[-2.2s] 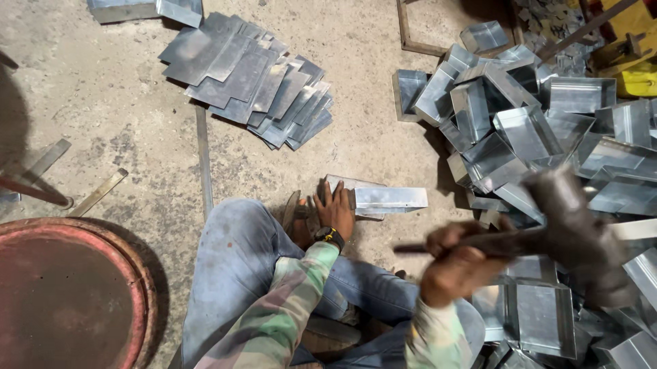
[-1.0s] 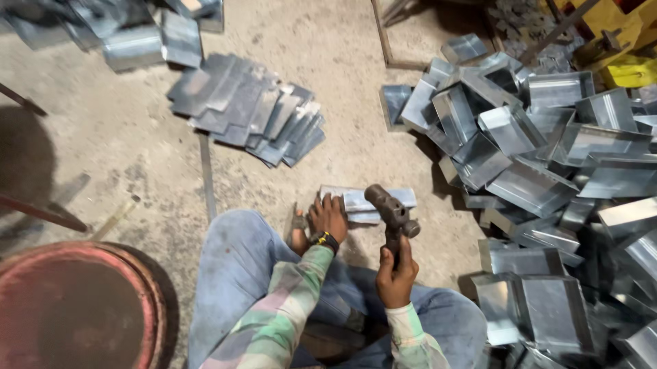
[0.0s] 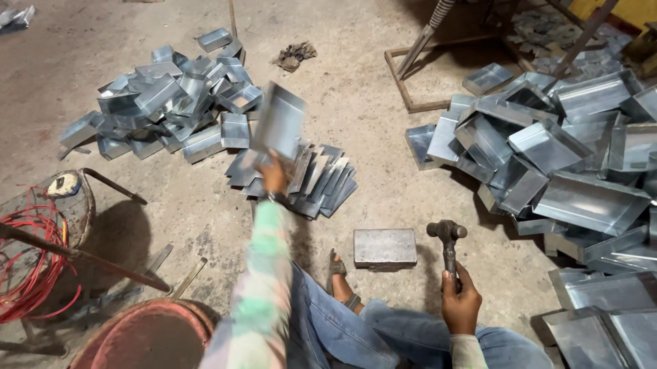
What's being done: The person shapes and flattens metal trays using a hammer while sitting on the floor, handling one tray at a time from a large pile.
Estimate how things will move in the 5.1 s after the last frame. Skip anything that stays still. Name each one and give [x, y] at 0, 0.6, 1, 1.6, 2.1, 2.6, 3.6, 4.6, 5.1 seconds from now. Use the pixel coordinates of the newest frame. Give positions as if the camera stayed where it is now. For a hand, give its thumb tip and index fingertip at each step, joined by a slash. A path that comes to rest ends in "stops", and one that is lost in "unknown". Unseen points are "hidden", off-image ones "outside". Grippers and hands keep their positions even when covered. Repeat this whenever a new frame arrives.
ball-peen hammer: [449, 249] [435, 274] [422, 271] [403, 268] [414, 285] [428, 283] [466, 258] [448, 251] [419, 247]
sheet metal tray: [278, 123] [226, 112] stops
sheet metal tray: [583, 340] [583, 340] [583, 340] [582, 356] [491, 286] [398, 249] [390, 233] [387, 238] [386, 249]
left hand: [279, 159]/[267, 166] [414, 261]/[418, 255] [482, 304]/[498, 301] [534, 334]/[533, 332] [459, 274]/[460, 272] [366, 266]/[369, 263] [394, 239]/[386, 207] [394, 251]/[382, 214] [396, 258]/[384, 223]
right hand: [445, 272]/[452, 262] [432, 291]/[440, 288] [412, 300]/[422, 285] [399, 307]/[412, 300] [403, 300]/[420, 296] [415, 301]/[431, 300] [452, 285]/[467, 267] [446, 279]/[459, 260] [419, 271]/[433, 252]

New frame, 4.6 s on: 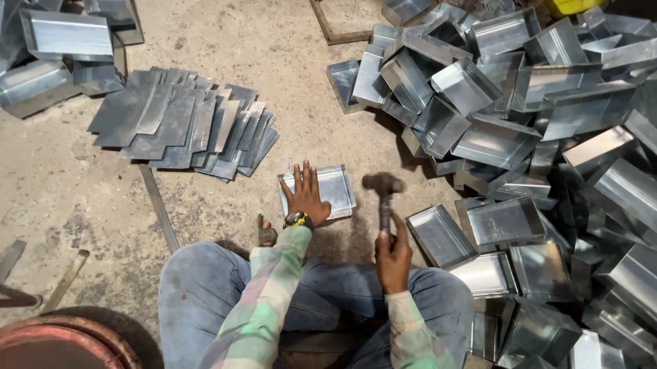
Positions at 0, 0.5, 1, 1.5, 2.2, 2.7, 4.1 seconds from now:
ball-peen hammer: [384, 203] [354, 201] [355, 198] [383, 203] [388, 205] [413, 212] [375, 197]
sheet metal tray: [318, 193] [318, 205] [315, 205] [328, 197] [314, 183] [316, 182] [316, 207]
left hand: [327, 205]/[311, 168] [330, 213]/[314, 177] [329, 220]/[313, 182] [308, 196]/[305, 184] [329, 193]/[311, 159] [331, 196]/[316, 159] [333, 219]/[323, 195]
right hand: [384, 231]/[394, 210] [356, 225]/[368, 204] [360, 221]/[370, 200] [378, 226]/[390, 208] [376, 235]/[385, 214] [392, 237]/[401, 220] [374, 222]/[377, 216]

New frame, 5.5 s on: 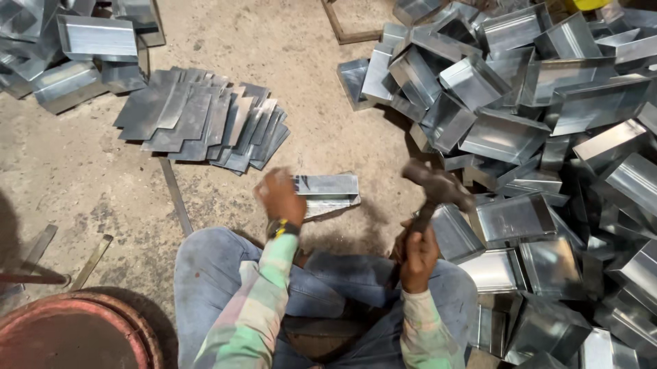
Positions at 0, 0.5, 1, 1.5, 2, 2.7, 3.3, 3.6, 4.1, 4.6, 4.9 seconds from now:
ball-peen hammer: [430, 203] [353, 194] [335, 197] [313, 197] [322, 207] [379, 184] [363, 190] [391, 185] [495, 270] [379, 205] [373, 202]
sheet metal tray: [323, 192] [327, 189] [337, 189] [340, 188] [340, 186] [321, 183] [325, 191] [323, 186] [311, 193] stops
left hand: [295, 192]/[286, 174] [297, 203]/[288, 183] [305, 203]/[296, 186] [310, 207]/[297, 186] [307, 206]/[293, 184] [290, 184]/[286, 168] [309, 189]/[310, 167] [298, 192]/[295, 175] [314, 201]/[310, 184] stops
right hand: [415, 233]/[404, 224] [357, 216]/[362, 215] [336, 221]/[342, 223] [324, 220]/[330, 203] [332, 234]/[336, 209] [379, 220]/[389, 198] [371, 221]/[377, 195] [392, 217]/[401, 195] [417, 258]/[443, 233] [381, 231]/[387, 215] [378, 228]/[383, 214]

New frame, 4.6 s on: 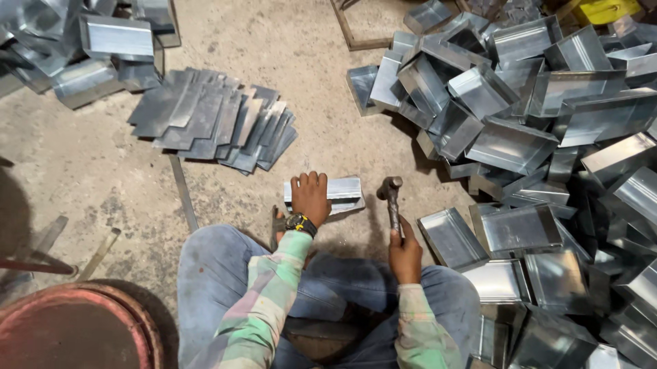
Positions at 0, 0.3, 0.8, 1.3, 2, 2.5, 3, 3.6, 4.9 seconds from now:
ball-peen hammer: [392, 205] [386, 201] [382, 198] [366, 197] [392, 192] [374, 198] [436, 199] [389, 169] [403, 187]
sheet metal tray: [323, 193] [326, 192] [327, 193] [319, 190] [320, 189] [324, 194] [356, 191] [359, 188] [265, 94]
left hand: [326, 199]/[323, 181] [328, 197]/[326, 180] [327, 197]/[326, 181] [319, 193]/[320, 181] [320, 189]/[320, 177] [311, 195]/[309, 173] [323, 204]/[318, 189] [326, 199]/[321, 185] [261, 123]/[260, 129]
right hand: [393, 230]/[399, 215] [390, 228]/[395, 213] [387, 227]/[393, 210] [373, 226]/[381, 210] [388, 224]/[386, 209] [380, 224]/[381, 213] [404, 236]/[410, 206] [378, 210]/[383, 200] [401, 220]/[407, 211]

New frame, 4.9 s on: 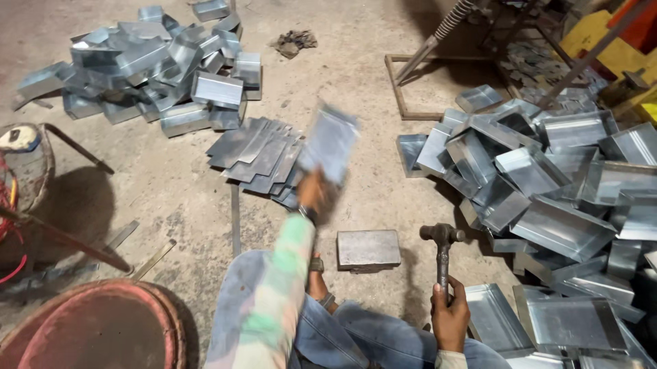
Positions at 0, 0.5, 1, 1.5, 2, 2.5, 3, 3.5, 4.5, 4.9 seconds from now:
ball-peen hammer: [442, 253] [443, 267] [414, 284] [409, 282] [410, 286] [411, 291] [433, 267] [467, 268] [440, 269] [490, 277]
sheet metal tray: [497, 318] [497, 318] [497, 318] [497, 318] [498, 320] [398, 251] [385, 242] [388, 224] [383, 226] [380, 250]
rectangular steel anvil block: [368, 249] [368, 249] [374, 247] [383, 251] stops
left hand: [319, 167]/[317, 172] [339, 205]/[324, 204] [350, 228]/[344, 218] [403, 251]/[406, 229] [475, 308]/[477, 310] [387, 277]/[391, 273] [393, 242]/[382, 213] [393, 225]/[383, 199] [384, 233]/[384, 204] [377, 260]/[379, 225]
right hand: [435, 286]/[442, 279] [437, 290]/[442, 289] [408, 308]/[417, 306] [401, 310]/[408, 308] [393, 315]/[401, 314] [407, 304]/[413, 304] [426, 288]/[434, 285] [440, 291]/[451, 281] [433, 297]/[448, 285] [451, 295]/[463, 281]

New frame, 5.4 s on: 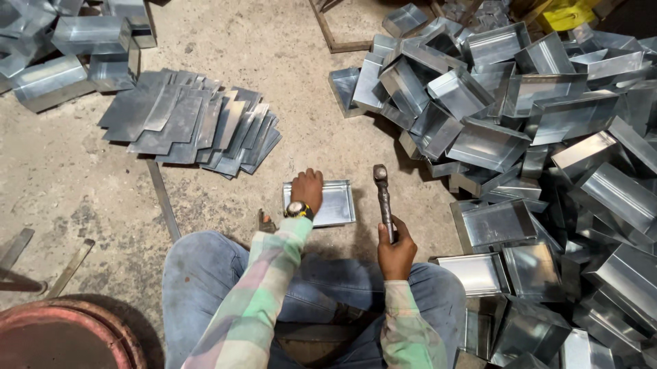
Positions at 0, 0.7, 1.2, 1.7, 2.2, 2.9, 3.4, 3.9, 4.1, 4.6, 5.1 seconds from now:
ball-peen hammer: [384, 197] [414, 209] [390, 196] [394, 197] [362, 209] [384, 200] [406, 191] [407, 189] [382, 198] [376, 200] [385, 203]
sheet metal tray: [319, 203] [321, 175] [319, 179] [316, 201] [317, 208] [313, 208] [318, 195] stops
left hand: [313, 187]/[315, 178] [332, 188]/[322, 153] [332, 194]/[321, 157] [329, 216]/[320, 177] [335, 223]/[325, 183] [321, 200]/[323, 182] [321, 197]/[322, 184] stops
right hand: [380, 225]/[390, 217] [391, 233]/[397, 220] [380, 229]/[381, 223] [384, 234]/[384, 226] [367, 234]/[373, 230] [380, 230]/[379, 232] [400, 233]/[393, 228] [390, 219]/[386, 223] [386, 235]/[383, 234] [381, 231]/[378, 231] [387, 238]/[378, 246]

